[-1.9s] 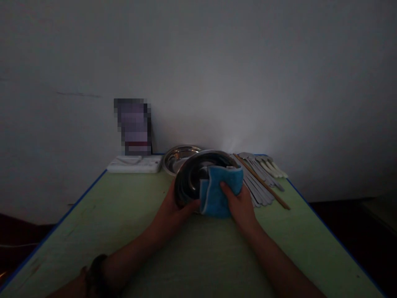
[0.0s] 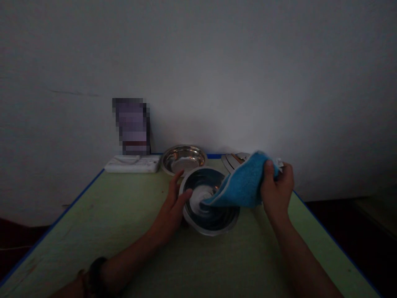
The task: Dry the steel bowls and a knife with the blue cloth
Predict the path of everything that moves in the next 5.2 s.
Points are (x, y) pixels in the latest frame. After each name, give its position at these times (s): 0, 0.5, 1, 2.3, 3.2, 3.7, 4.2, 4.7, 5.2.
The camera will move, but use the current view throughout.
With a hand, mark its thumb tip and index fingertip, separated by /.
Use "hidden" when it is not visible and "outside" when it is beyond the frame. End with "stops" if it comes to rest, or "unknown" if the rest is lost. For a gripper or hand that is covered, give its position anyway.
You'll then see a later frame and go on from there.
steel bowl: (209, 200) (219, 210) stops
blue cloth: (245, 182) (222, 201) (210, 190) (209, 129) (190, 191) (209, 174) (212, 182) (214, 183) (216, 179)
left hand: (190, 188)/(185, 171) (208, 223)/(208, 191) (181, 184)/(170, 170) (157, 114)/(167, 97) (219, 161)/(210, 152) (206, 172)/(206, 163) (203, 168)/(207, 157) (200, 167)/(206, 161) (199, 158)/(200, 151)
right hand: (271, 162)/(272, 166) (231, 179)/(232, 174) (238, 175)/(238, 168) (258, 124)/(254, 101) (224, 170)/(216, 158) (239, 165)/(230, 135) (237, 159)/(234, 150) (239, 160)/(236, 154) (239, 158)/(245, 152)

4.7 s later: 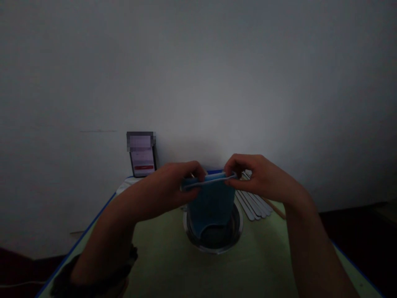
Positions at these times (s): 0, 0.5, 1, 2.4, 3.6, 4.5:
blue cloth: (210, 203) (212, 200) (214, 188) (220, 190) (213, 197) (209, 176)
left hand: (199, 191)/(203, 185) (198, 183)/(199, 176) (203, 170)/(201, 152) (203, 180)/(201, 148) (198, 168)/(194, 150) (204, 175)/(203, 159)
right hand: (229, 183)/(227, 178) (228, 181)/(234, 175) (230, 164)/(230, 162) (230, 176)/(217, 155) (228, 188)/(218, 152) (226, 178)/(219, 156)

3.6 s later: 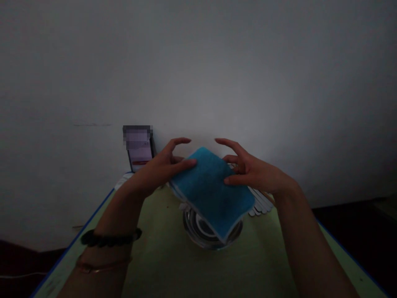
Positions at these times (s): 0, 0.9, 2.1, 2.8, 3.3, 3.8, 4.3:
blue cloth: (212, 191) (207, 170) (193, 173) (211, 172) (207, 179) (210, 179) (212, 172)
left hand: (195, 161)/(192, 143) (202, 169)/(201, 152) (186, 150)/(187, 140) (193, 166)/(192, 158) (196, 167)/(189, 167) (200, 176)/(195, 169) (197, 185)/(196, 180)
right hand: (227, 182)/(217, 145) (225, 172)/(218, 149) (220, 175)/(212, 153) (227, 156)/(215, 147) (225, 155)/(212, 155) (218, 176)/(211, 168) (225, 176)/(219, 171)

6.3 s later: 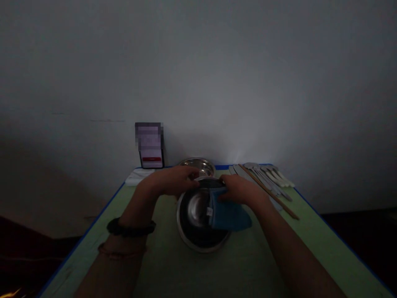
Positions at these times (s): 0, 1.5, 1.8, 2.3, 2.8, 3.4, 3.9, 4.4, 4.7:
steel bowl: (205, 215) (205, 226) (205, 226) (205, 226) (210, 234) (206, 194) (206, 200) (209, 207) (207, 188)
blue cloth: (228, 212) (225, 195) (219, 186) (214, 204) (220, 209) (217, 177) (216, 179) (219, 184) (222, 176)
left hand: (201, 187)/(196, 188) (205, 198)/(212, 192) (206, 196)/(216, 182) (196, 192)/(187, 199) (196, 203)/(188, 206) (197, 172)/(190, 180) (201, 180)/(199, 183) (203, 180)/(202, 184) (200, 168)/(186, 182)
right hand: (221, 200)/(220, 186) (226, 177)/(224, 177) (234, 155)/(231, 156) (221, 189)/(225, 186) (222, 207)/(219, 196) (221, 177)/(220, 177) (221, 183)/(217, 183) (215, 180)/(218, 184) (219, 168)/(225, 179)

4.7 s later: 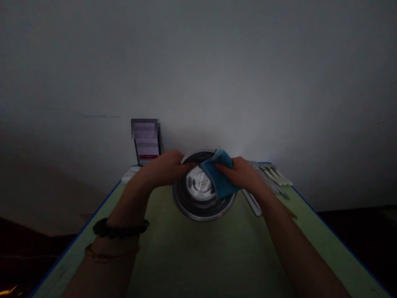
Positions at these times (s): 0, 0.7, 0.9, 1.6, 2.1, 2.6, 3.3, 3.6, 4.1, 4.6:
steel bowl: (204, 185) (201, 191) (202, 176) (203, 189) (203, 180) (205, 189) (201, 192) (203, 167) (204, 195) (201, 171)
blue cloth: (221, 173) (221, 178) (222, 168) (220, 175) (224, 175) (222, 172) (219, 178) (225, 163) (219, 175) (222, 168)
left hand: (197, 165)/(184, 179) (200, 169)/(188, 181) (198, 157)/(186, 172) (201, 163)/(189, 177) (198, 162)/(193, 167) (201, 162)/(192, 174) (201, 173)/(192, 182) (195, 154)/(187, 168) (199, 174)/(196, 182) (195, 157)/(192, 164)
right hand: (217, 165)/(224, 176) (216, 173)/(219, 178) (220, 161)/(224, 172) (216, 168)/(220, 175) (221, 168)/(225, 175) (218, 165)/(222, 170) (217, 175)/(218, 177) (222, 157)/(223, 168) (217, 172)/(219, 175) (219, 162)/(220, 167)

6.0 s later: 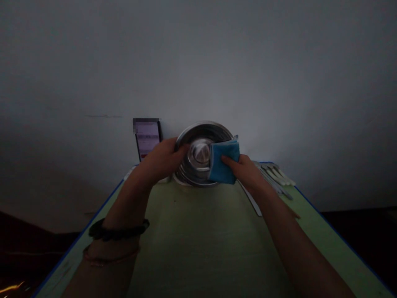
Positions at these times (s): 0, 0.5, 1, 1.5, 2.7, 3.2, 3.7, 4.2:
steel bowl: (203, 154) (204, 154) (198, 177) (201, 149) (208, 158) (206, 152) (222, 156) (201, 149)
blue cloth: (224, 161) (227, 156) (222, 168) (223, 157) (224, 159) (221, 159) (237, 148) (218, 159)
right hand: (223, 157)/(221, 163) (224, 150)/(223, 159) (220, 166)/(219, 168) (223, 152)/(219, 158) (222, 153)/(220, 153) (219, 155)/(218, 158) (237, 141)/(237, 150) (215, 154)/(212, 154)

